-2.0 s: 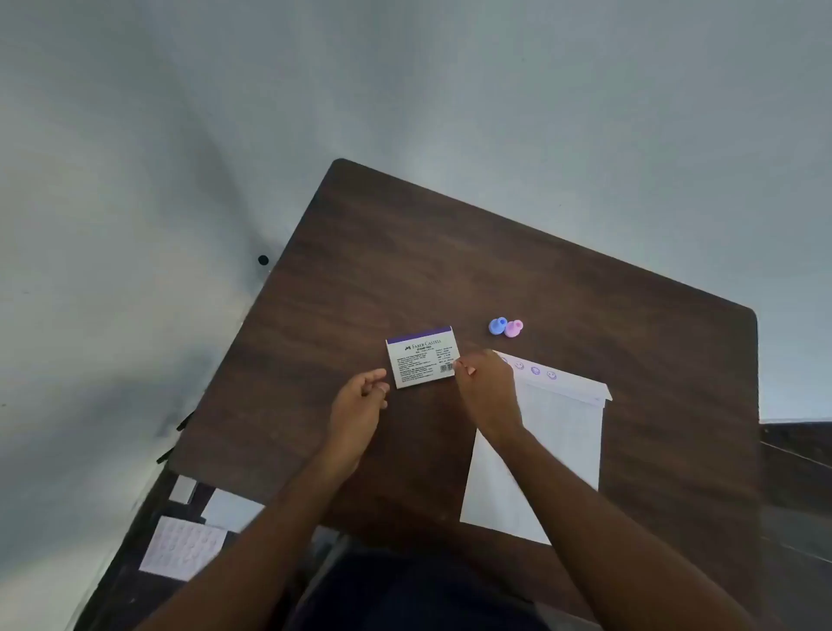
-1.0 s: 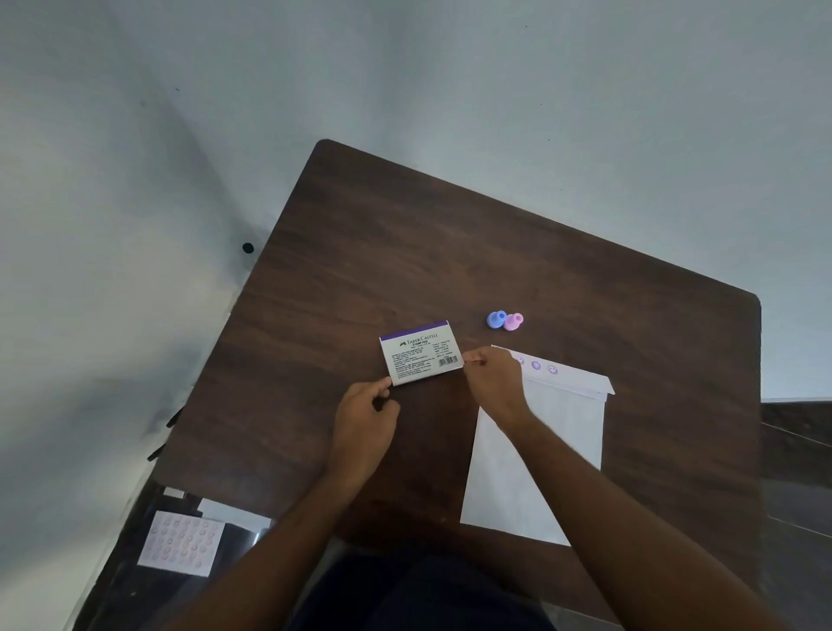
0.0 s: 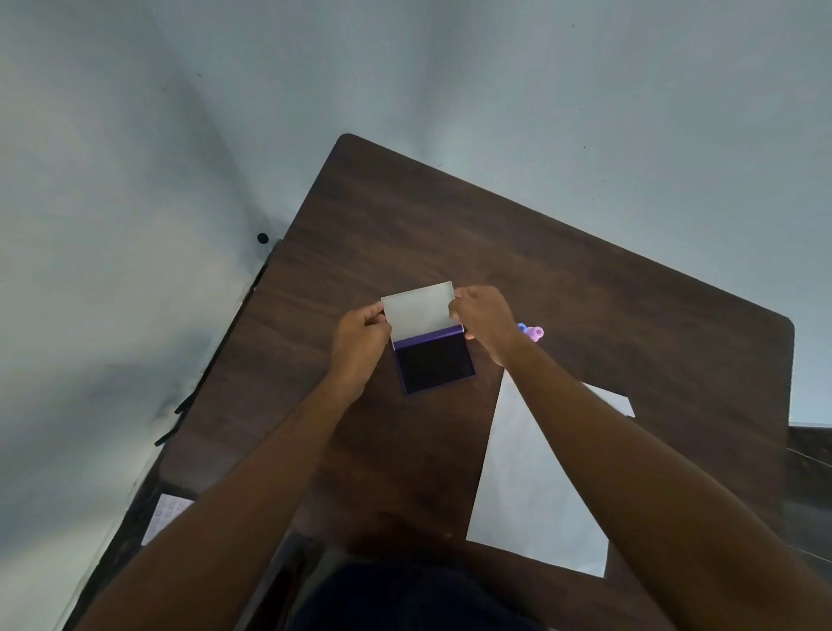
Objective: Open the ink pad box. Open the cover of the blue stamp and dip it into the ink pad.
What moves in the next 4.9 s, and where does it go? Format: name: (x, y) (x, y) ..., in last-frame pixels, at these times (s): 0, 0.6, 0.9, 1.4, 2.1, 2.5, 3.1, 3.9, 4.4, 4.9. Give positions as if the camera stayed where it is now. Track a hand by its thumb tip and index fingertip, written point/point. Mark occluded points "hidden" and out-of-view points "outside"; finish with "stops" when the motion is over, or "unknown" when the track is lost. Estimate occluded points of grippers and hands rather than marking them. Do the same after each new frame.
blue stamp: (523, 328) (523, 328) (523, 328) (515, 328) (507, 341) (502, 339) (469, 346) (436, 349) (432, 350) (421, 350)
blue stamp cap: hidden hidden hidden hidden (495, 341) (490, 339) (401, 359) (362, 367) stops
left hand: (383, 325)/(384, 303) (391, 325)/(397, 310) (423, 336)/(433, 326) (460, 333)/(471, 327) (494, 344)/(486, 329) (491, 342)/(482, 329) (405, 373)/(398, 347) (366, 378)/(358, 356) (365, 379)/(355, 358) (367, 376)/(354, 348)
right hand: (455, 308)/(454, 304) (468, 322)/(467, 318) (510, 332)/(520, 327) (514, 325)/(520, 331) (512, 333)/(502, 336) (504, 336)/(497, 333) (474, 347)/(467, 335) (446, 350)/(436, 339) (441, 352)/(432, 340) (432, 353)/(420, 342)

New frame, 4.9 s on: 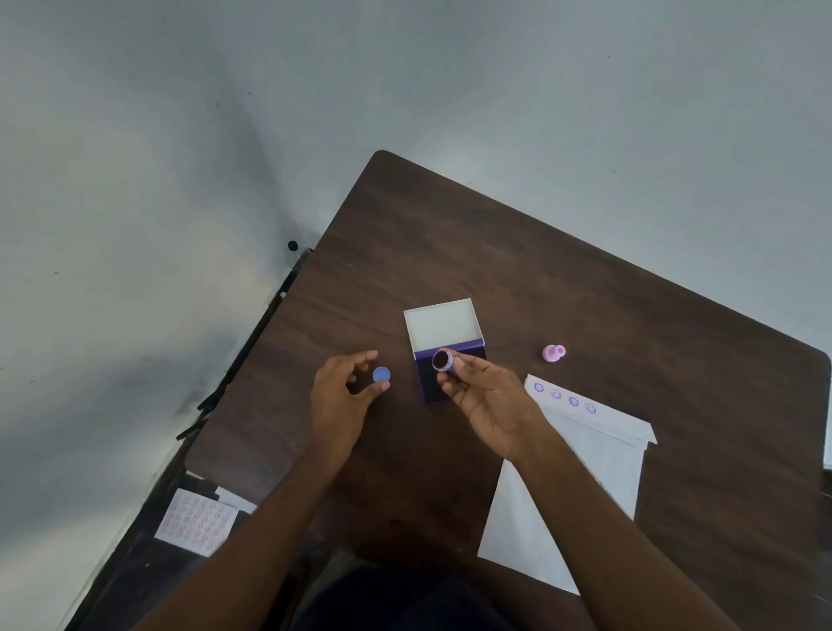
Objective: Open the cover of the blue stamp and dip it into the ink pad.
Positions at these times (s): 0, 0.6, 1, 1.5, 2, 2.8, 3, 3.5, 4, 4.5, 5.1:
blue stamp: (443, 360) (466, 363) (467, 362) (468, 354) (460, 369) (447, 375) (447, 376) (444, 375) (445, 375) (443, 376) (591, 414)
left hand: (388, 383)/(378, 354) (469, 380)/(458, 337) (476, 377)/(462, 346) (480, 368)/(464, 338) (458, 388)/(444, 346) (432, 409)/(412, 352) (432, 410)/(411, 353) (432, 408)/(412, 351) (431, 409)/(412, 352) (431, 410)/(412, 353) (537, 437)/(544, 402)
right hand: (453, 364)/(442, 353) (474, 364)/(452, 354) (472, 364)/(450, 352) (466, 363)/(446, 348) (469, 365)/(457, 367) (441, 379)/(449, 371) (441, 381)/(449, 371) (440, 382)/(448, 372) (440, 382)/(447, 371) (439, 383)/(444, 372) (584, 411)/(591, 417)

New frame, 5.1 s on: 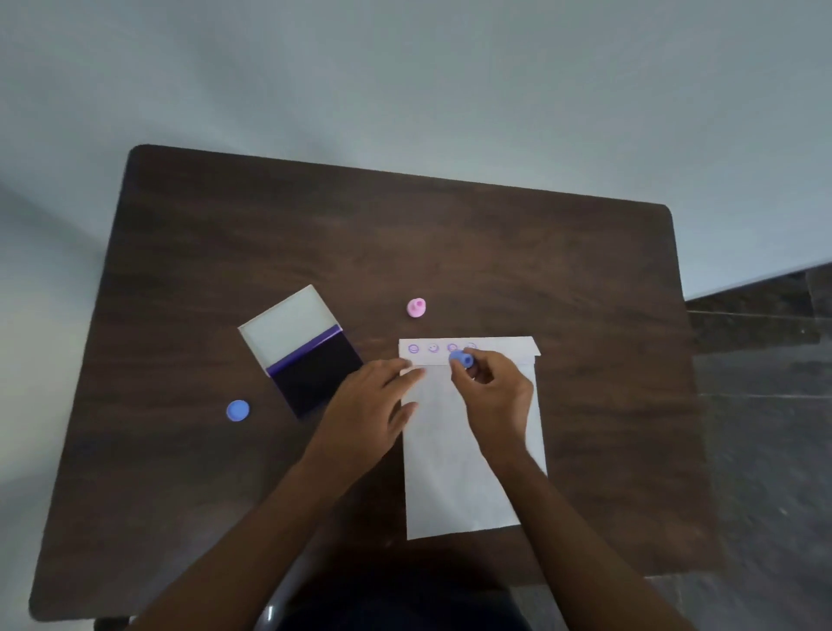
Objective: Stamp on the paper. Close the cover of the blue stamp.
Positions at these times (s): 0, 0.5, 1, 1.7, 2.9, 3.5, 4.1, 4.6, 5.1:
blue stamp: (462, 359) (497, 348) (495, 348) (491, 347) (491, 348) (527, 353) (470, 346) (359, 367) (307, 390)
left hand: (417, 406)/(415, 366) (456, 388)/(473, 348) (456, 389)/(469, 350) (454, 390)/(467, 351) (455, 390)/(468, 352) (453, 390)/(470, 356) (424, 380)/(411, 355) (291, 417)/(280, 400) (245, 427)/(214, 399)
right hand: (452, 359)/(463, 361) (490, 345)/(496, 352) (488, 346)/(494, 355) (483, 345)/(491, 356) (483, 346)/(489, 357) (521, 349)/(528, 367) (469, 344)/(468, 340) (361, 367)/(361, 356) (313, 388)/(312, 377)

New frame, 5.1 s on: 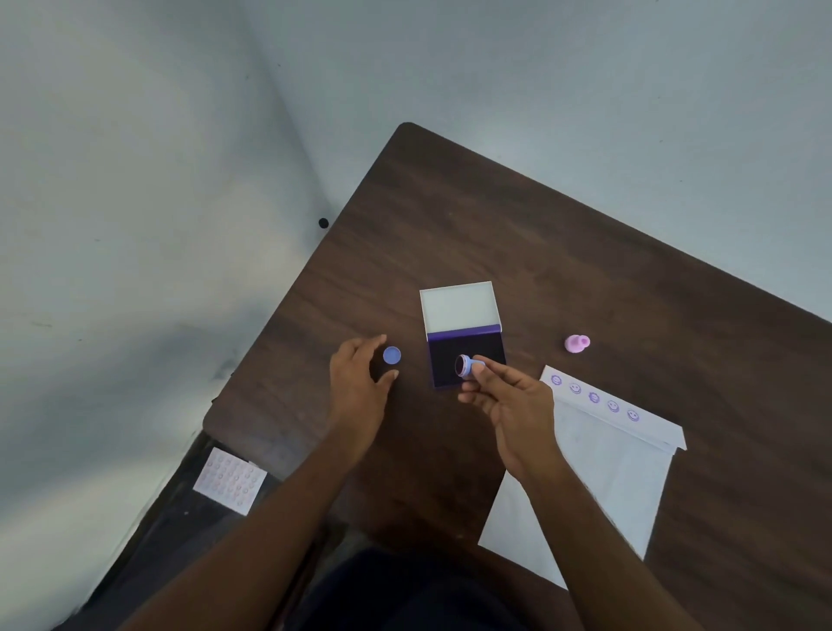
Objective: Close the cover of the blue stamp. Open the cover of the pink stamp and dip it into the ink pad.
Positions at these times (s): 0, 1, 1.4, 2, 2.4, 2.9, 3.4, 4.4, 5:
blue stamp: (467, 367) (466, 366) (463, 366) (464, 370) (464, 365) (464, 366) (464, 368) (555, 336) (551, 333)
blue stamp cap: (391, 355) (414, 350) (432, 360) (449, 369) (453, 364) (454, 365) (454, 366) hidden hidden
left hand: (394, 372)/(382, 338) (422, 356)/(416, 340) (439, 368)/(438, 342) (454, 381)/(448, 357) (456, 373)/(451, 352) (453, 377)/(453, 345) (454, 369)/(452, 354) (535, 362)/(528, 345) (535, 363)/(528, 347)
right hand: (475, 367)/(473, 358) (479, 366)/(473, 358) (478, 366)/(468, 360) (472, 372)/(467, 361) (471, 370)/(467, 359) (467, 369)/(465, 359) (469, 368)/(471, 358) (562, 333)/(563, 338) (562, 337)/(573, 319)

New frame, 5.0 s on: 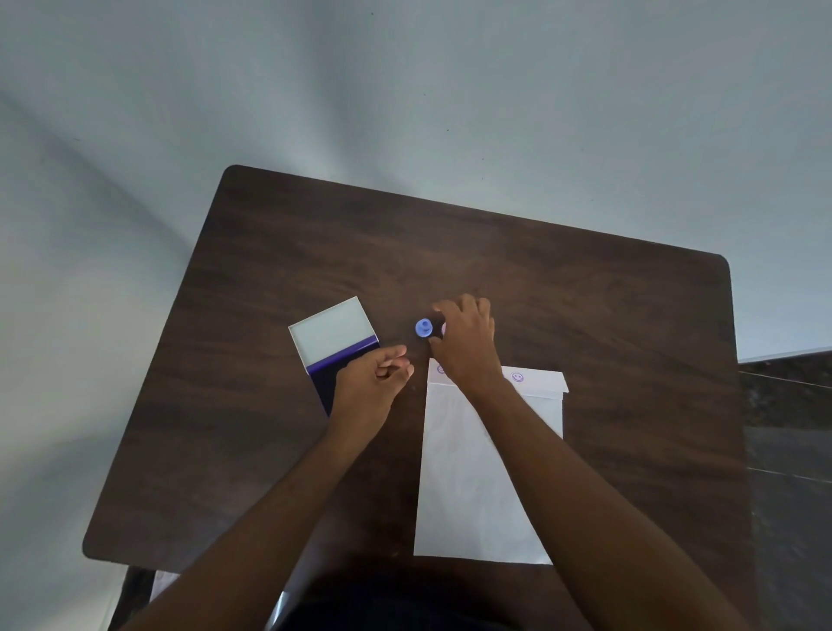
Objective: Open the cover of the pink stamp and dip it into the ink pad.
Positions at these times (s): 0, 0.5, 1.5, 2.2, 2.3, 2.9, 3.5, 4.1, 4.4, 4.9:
pink stamp: (445, 328) (444, 334) (398, 372) (396, 373) (394, 374) (345, 389) (329, 397) (323, 383) (347, 379) (352, 377)
pink stamp cap: hidden (435, 334) (389, 369) (382, 369) (376, 370) (293, 398) (278, 409) hidden hidden hidden
left hand: (407, 364)/(400, 349) (403, 385)/(399, 361) (392, 381)/(386, 361) (382, 374)/(383, 367) (378, 377)/(377, 364) (291, 412)/(285, 389) (273, 417)/(265, 402) (302, 418)/(289, 385) (347, 412)/(327, 363) (351, 398)/(334, 362)
right hand: (432, 329)/(438, 308) (446, 326)/(451, 326) (397, 365)/(395, 368) (397, 368)/(391, 363) (396, 368)/(389, 364) (357, 385)/(346, 378) (340, 392)/(327, 387) (331, 382)/(312, 377) (347, 377)/(320, 368) (359, 376)/(332, 372)

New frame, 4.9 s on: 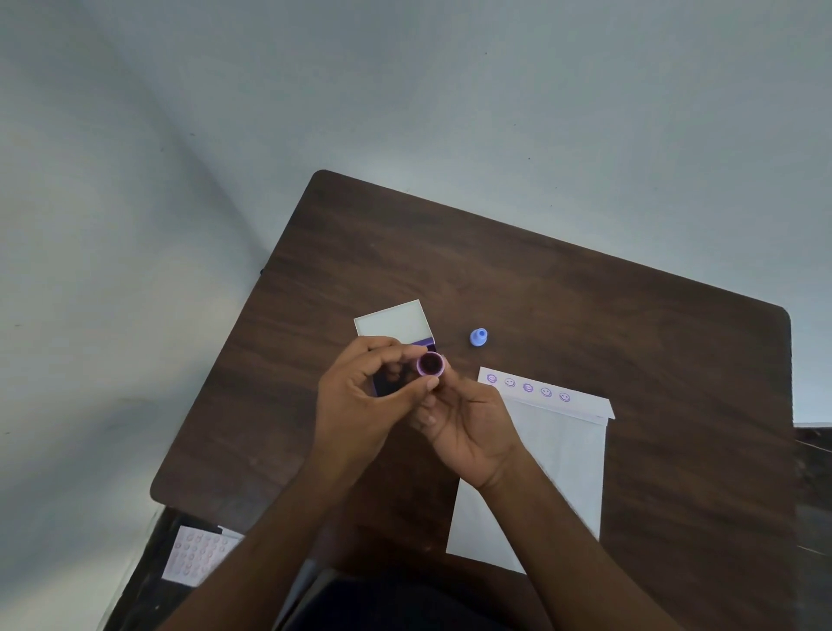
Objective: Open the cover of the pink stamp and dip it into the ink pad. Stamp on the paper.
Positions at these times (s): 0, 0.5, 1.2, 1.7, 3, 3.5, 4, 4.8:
pink stamp: (430, 364) (420, 375) (404, 374) (404, 373) (608, 403) (589, 404) stops
left hand: (430, 381)/(417, 348) (395, 397)/(376, 366) (401, 400)/(380, 353) (402, 400)/(379, 352) (560, 436)/(573, 398) (548, 434)/(566, 408) stops
right hand: (433, 366)/(408, 359) (415, 370)/(421, 374) (400, 381)/(409, 369) (399, 377)/(408, 369) (606, 395)/(600, 407) (584, 399)/(585, 413) (587, 398)/(585, 413) (582, 396)/(580, 408)

